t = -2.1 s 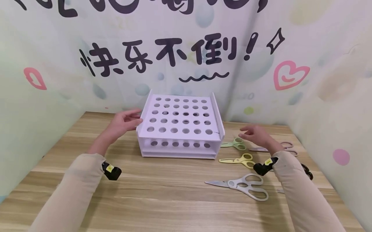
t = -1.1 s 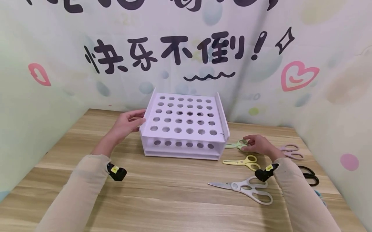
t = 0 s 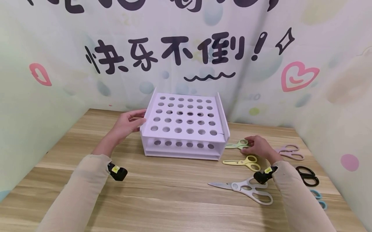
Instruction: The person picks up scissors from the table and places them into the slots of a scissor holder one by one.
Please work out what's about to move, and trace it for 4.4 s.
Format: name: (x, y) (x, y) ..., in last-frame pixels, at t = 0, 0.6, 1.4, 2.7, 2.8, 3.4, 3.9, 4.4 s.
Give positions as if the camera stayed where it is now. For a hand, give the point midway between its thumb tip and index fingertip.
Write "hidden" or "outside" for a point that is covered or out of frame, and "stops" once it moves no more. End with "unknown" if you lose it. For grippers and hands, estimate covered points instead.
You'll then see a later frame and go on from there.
light green scissors: (238, 145) (239, 143) (240, 139) (247, 130) (248, 129) (249, 116) (250, 110) (240, 104)
right hand: (242, 145) (243, 142) (245, 134) (253, 123) (254, 121) (257, 108) (259, 101) (248, 94)

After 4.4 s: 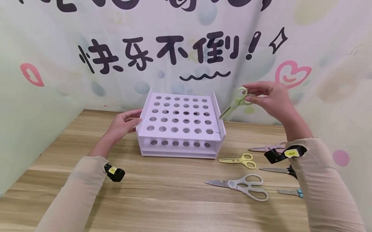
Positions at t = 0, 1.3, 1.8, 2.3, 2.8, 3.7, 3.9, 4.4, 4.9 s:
light green scissors: (235, 103) (213, 113) (209, 117) stops
right hand: (243, 93) (215, 105) (208, 112) (206, 115) (206, 114) (223, 112) (228, 115) (240, 124) (247, 140)

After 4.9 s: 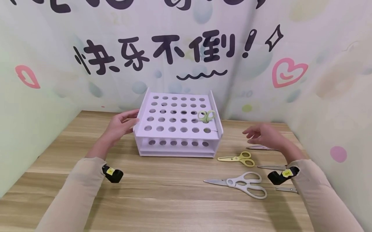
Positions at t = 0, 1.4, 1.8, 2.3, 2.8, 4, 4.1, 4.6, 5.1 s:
yellow scissors: (238, 159) (238, 159) (238, 158) (238, 158) (238, 157) (238, 152) (238, 152) (236, 150) (232, 146)
right hand: (244, 138) (247, 156) (246, 156) (247, 156) (247, 154) (247, 146) (247, 145) (244, 142) (241, 137)

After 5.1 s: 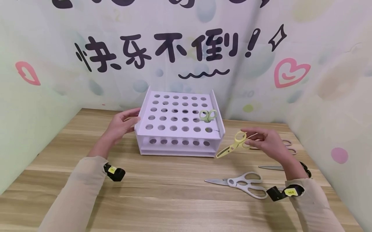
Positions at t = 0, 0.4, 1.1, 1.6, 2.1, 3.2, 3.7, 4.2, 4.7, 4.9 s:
yellow scissors: (234, 146) (232, 142) (221, 127) (213, 118) (202, 109) (190, 108) (186, 113) stops
right hand: (242, 137) (240, 133) (230, 117) (222, 106) (207, 98) (190, 99) (184, 107) (182, 112) stops

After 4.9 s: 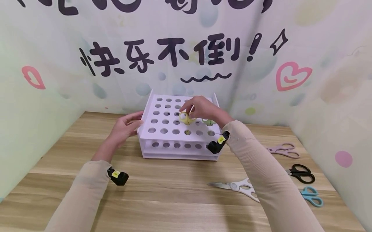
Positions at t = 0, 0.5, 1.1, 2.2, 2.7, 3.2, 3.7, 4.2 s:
right hand: (184, 115) (190, 108) (212, 111) (249, 146) (255, 160) (260, 176) (262, 183) (261, 184)

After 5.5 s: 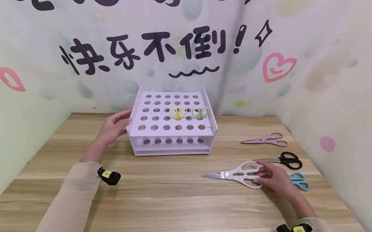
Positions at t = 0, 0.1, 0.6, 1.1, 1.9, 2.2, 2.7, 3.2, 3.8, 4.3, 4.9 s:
large white kitchen scissors: (233, 175) (233, 175) (233, 172) (234, 169) (231, 164) (225, 160) (213, 156) (204, 148) (189, 136) (183, 124) (174, 103)
right hand: (253, 170) (254, 169) (254, 164) (258, 160) (254, 153) (247, 148) (232, 141) (221, 132) (204, 117) (192, 101) (180, 78)

